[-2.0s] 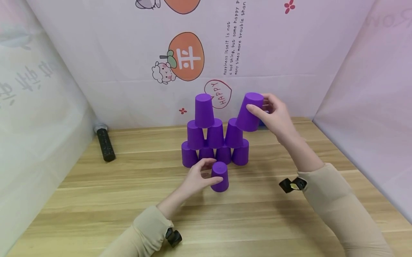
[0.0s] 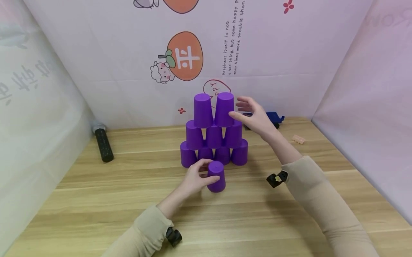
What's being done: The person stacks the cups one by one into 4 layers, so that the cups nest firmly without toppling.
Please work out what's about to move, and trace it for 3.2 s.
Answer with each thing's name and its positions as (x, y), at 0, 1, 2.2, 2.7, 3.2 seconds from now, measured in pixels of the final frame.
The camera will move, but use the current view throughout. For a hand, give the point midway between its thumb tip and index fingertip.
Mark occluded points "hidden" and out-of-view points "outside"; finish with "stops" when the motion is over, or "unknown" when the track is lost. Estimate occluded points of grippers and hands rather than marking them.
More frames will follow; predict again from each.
purple plastic cup: (216, 176) (192, 155) (201, 105) (208, 79) (214, 77)
left hand: (221, 170) (196, 146) (205, 94) (212, 66) (219, 64)
right hand: (238, 105) (251, 141) (244, 148) stops

